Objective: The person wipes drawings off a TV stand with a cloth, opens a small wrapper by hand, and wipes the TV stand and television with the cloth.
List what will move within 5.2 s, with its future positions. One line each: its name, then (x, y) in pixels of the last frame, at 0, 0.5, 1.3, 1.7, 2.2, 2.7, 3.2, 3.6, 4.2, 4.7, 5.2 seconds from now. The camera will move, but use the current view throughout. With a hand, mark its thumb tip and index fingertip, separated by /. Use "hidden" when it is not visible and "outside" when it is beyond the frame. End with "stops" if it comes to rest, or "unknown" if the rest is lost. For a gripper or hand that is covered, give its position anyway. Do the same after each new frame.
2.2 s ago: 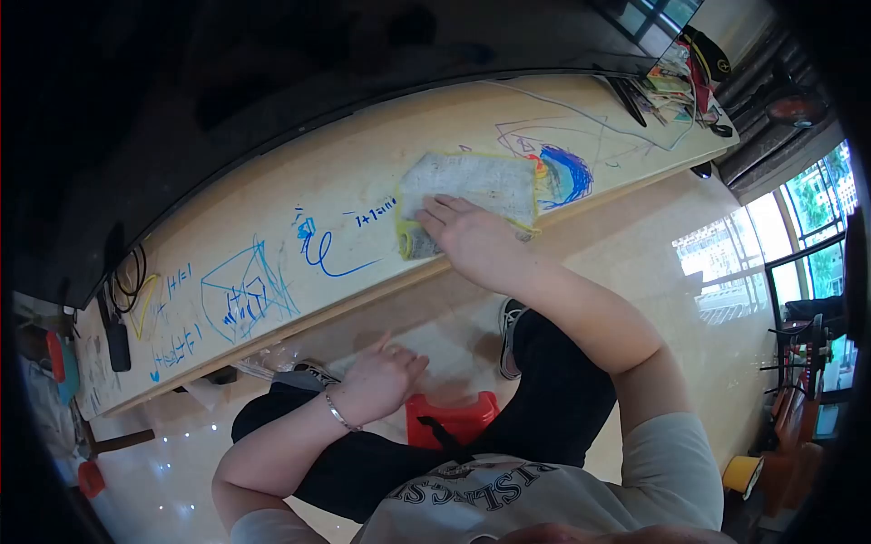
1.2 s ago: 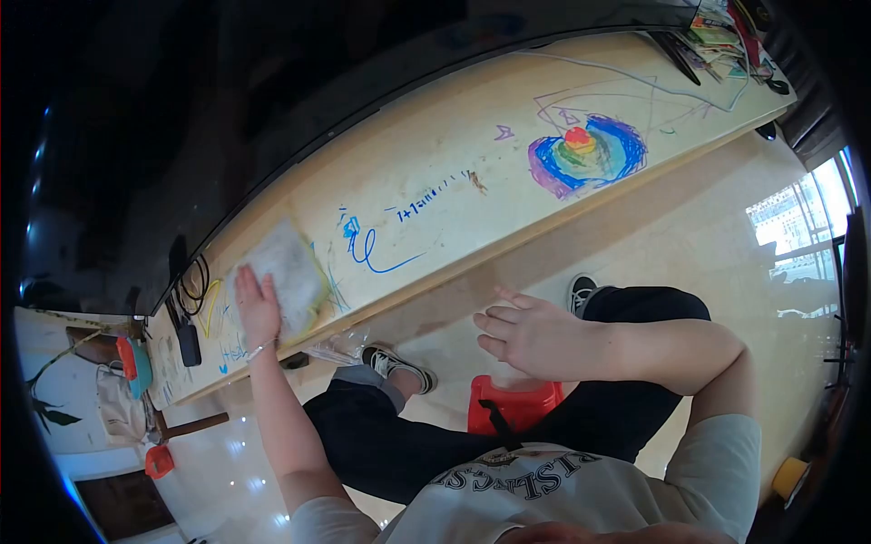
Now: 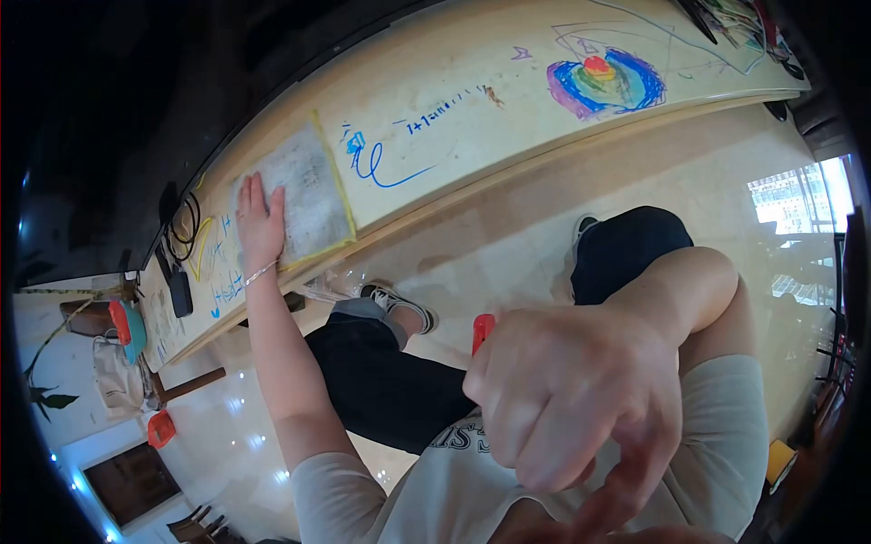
grey cloth with yellow trim: (293, 197) (291, 181) (216, 270) (247, 235) (240, 262) (195, 318) (215, 294) (203, 290) (212, 319) (215, 319) (256, 259)
left hand: (280, 189)/(255, 172) (325, 162)/(281, 151) (223, 259)/(202, 261) (273, 201)/(239, 201) (253, 255)/(226, 247) (193, 313)/(188, 333) (222, 284)/(198, 286) (206, 266)/(188, 273) (199, 323)/(213, 317) (206, 330)/(208, 313) (294, 253)/(284, 250)
right hand: (585, 484)/(578, 443) (516, 332)/(517, 311) (489, 305)/(478, 282) (505, 315)/(488, 291) (501, 293)/(484, 268) (498, 281)/(486, 259) (493, 289)/(481, 266) (507, 287)/(496, 264) (517, 276)/(505, 255) (495, 273)/(485, 253) (510, 283)/(502, 261)

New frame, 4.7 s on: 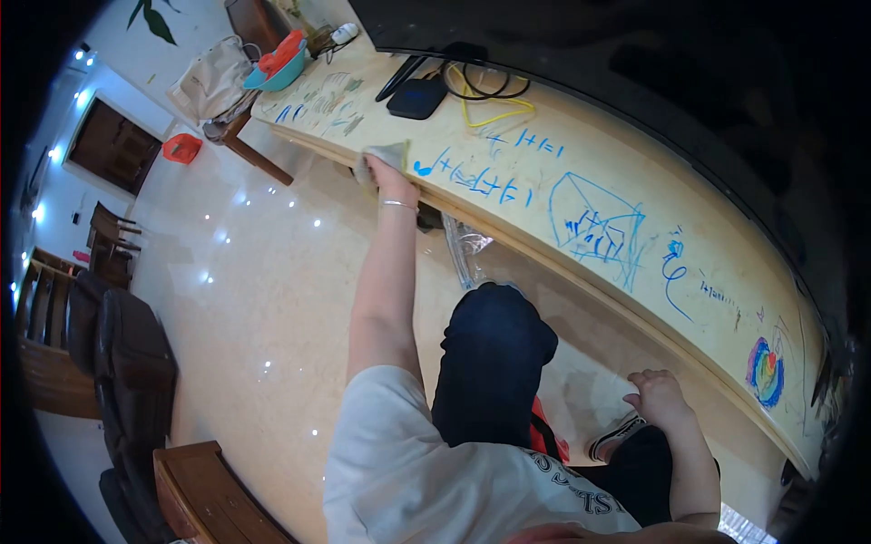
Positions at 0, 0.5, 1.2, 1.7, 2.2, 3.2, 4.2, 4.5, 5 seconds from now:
grey cloth with yellow trim: (384, 160) (536, 201) (507, 93) (566, 83) (706, 155) (804, 314) (816, 283) (813, 285) (780, 349)
left hand: (368, 158)/(381, 148) (572, 244)/(557, 225) (528, 114)/(510, 88) (590, 88)/(564, 87) (713, 168)/(691, 154) (808, 316)/(800, 294) (820, 273)/(810, 265) (815, 279)/(807, 270) (777, 353)/(784, 337)
right hand: (628, 402)/(634, 384) (630, 417)/(638, 400) (675, 433)/(686, 408) (685, 481)/(702, 455) (697, 478)/(705, 461) (698, 489)/(705, 473) (702, 504)/(706, 491) (694, 508)/(702, 492) (692, 489)/(701, 479)

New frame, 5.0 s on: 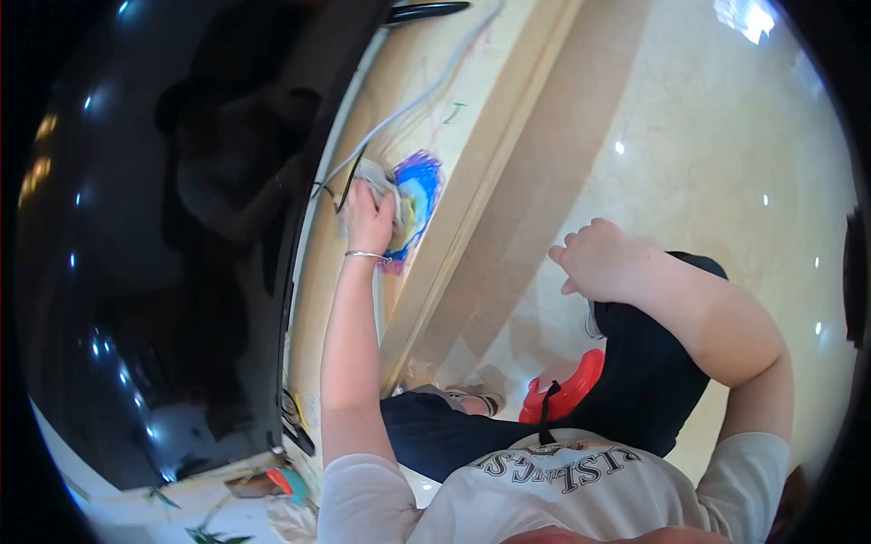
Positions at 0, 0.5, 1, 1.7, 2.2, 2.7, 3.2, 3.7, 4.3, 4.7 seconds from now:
grey cloth with yellow trim: (377, 190) (373, 293) (377, 320) (363, 321) (360, 327) stops
small silver snack wrapper: hidden (352, 293) (334, 333) (331, 302) (340, 328) (333, 319) (338, 321) (339, 323) (323, 326) (292, 416)
left hand: (383, 193)/(368, 181) (338, 317)/(343, 292) (328, 356)/(329, 334) (308, 341)/(302, 335) (323, 339)/(319, 339) (322, 342)/(314, 337) (320, 343)/(317, 333) (322, 342)/(311, 329) (307, 349)/(301, 337) (295, 434)/(294, 433)
right hand: (570, 293)/(570, 262) (402, 310)/(401, 285) (341, 346)/(343, 332) (335, 310)/(337, 302) (347, 329)/(339, 322) (336, 315)/(340, 312) (338, 312)/(344, 311) (338, 315)/(344, 316) (335, 300)/(341, 300) (346, 312)/(352, 311)

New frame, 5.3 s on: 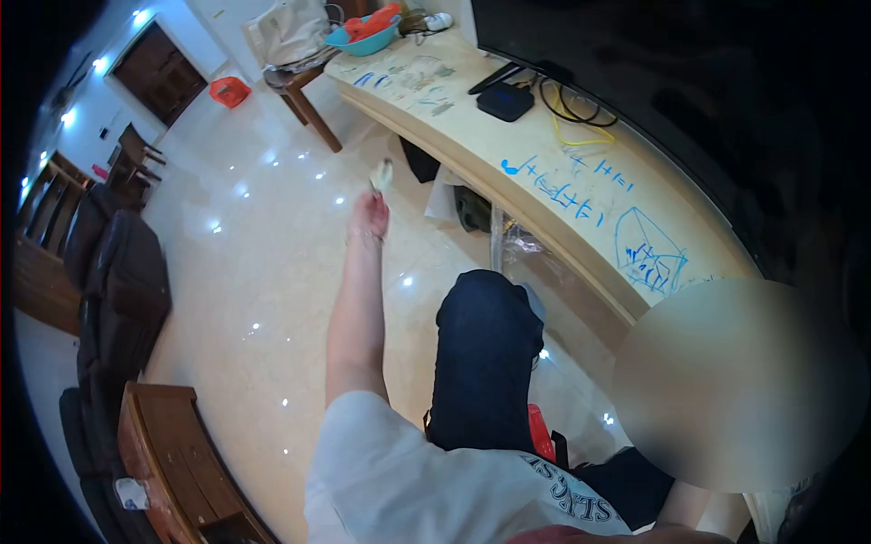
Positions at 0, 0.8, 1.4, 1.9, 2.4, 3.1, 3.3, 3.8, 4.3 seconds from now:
grey cloth with yellow trim: (694, 290) (694, 290) (693, 322) (703, 330) (713, 351) (726, 362) (719, 360) (747, 311) hidden
small silver snack wrapper: (381, 175) (441, 83) (441, 83) (441, 83) (441, 83) hidden hidden hidden hidden
left hand: (367, 191)/(366, 192) (629, 207)/(633, 191) (701, 335)/(715, 324) (732, 358)/(741, 331) (738, 346)/(747, 336) (736, 282)/(747, 255) (739, 349)/(753, 326) (724, 349)/(731, 336) (734, 369)/(741, 360)
right hand: (731, 351)/(731, 346) (734, 354)/(735, 350) (732, 349)/(739, 343) (747, 359)/(749, 357) (755, 409)/(764, 405) (777, 406)/(789, 402) (712, 384)/(728, 358) (758, 299)/(768, 294) unknown

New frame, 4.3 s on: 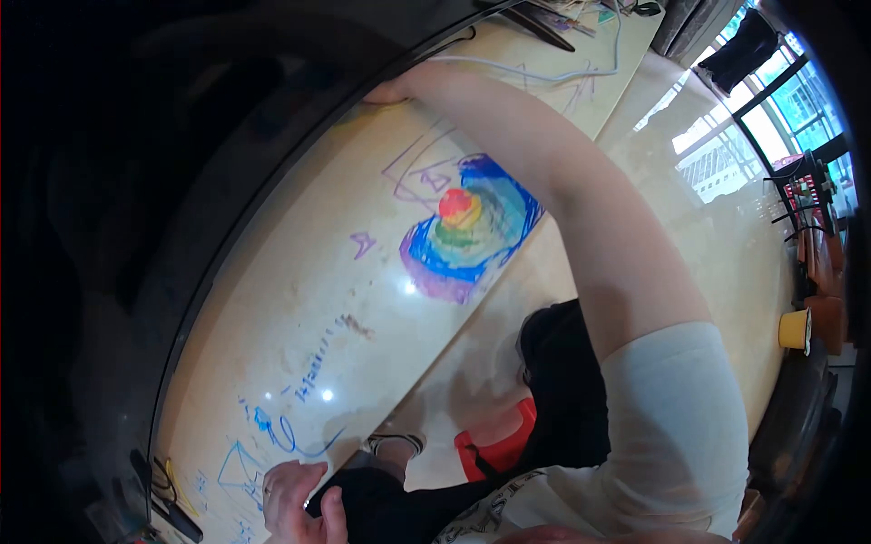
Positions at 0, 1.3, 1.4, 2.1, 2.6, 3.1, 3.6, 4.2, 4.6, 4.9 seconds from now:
grey cloth with yellow trim: hidden (528, 57) (537, 63) (415, 252) (432, 175) (552, 74) (478, 169) (459, 130) (530, 85) (413, 98)
left hand: (334, 486)/(316, 469) (316, 500)/(307, 496) (319, 509)/(309, 505) (419, 525)/(418, 528) (423, 470)/(421, 473) (404, 448)/(401, 448) (442, 459)/(437, 456) (430, 447)/(430, 443) (399, 484)/(391, 480) (402, 481)/(395, 476)

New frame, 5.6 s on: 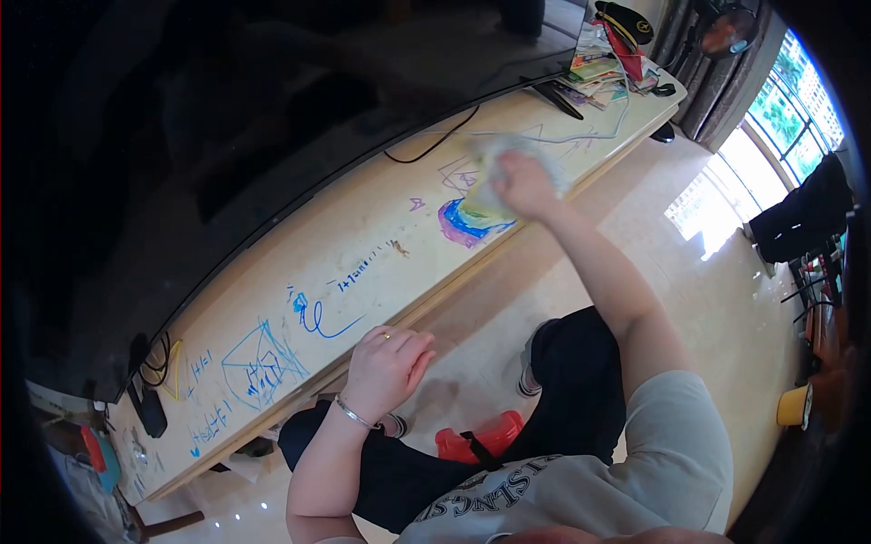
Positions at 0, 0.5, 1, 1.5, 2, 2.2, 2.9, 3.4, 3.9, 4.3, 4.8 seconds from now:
grey cloth with yellow trim: (514, 174) (407, 239) (378, 285) (531, 171) (311, 319) (342, 286) (353, 263) (315, 323) (157, 343) (223, 255) (188, 296)
left hand: (429, 354)/(428, 344) (403, 339)/(398, 321) (343, 317)/(333, 303) (341, 365)/(329, 346) (377, 383)/(370, 365) (380, 371)/(374, 357) (303, 332)/(293, 314) (301, 336)/(287, 326) (158, 327)/(147, 329) (251, 242)/(227, 238) (192, 290)/(178, 294)
right hand: (496, 179)/(500, 159) (367, 268)/(360, 228) (365, 327)/(342, 291) (499, 167)/(517, 145) (313, 359)/(285, 340) (353, 321)/(323, 291) (340, 294)/(326, 262) (402, 242)/(391, 240) (426, 265)/(398, 255) stops

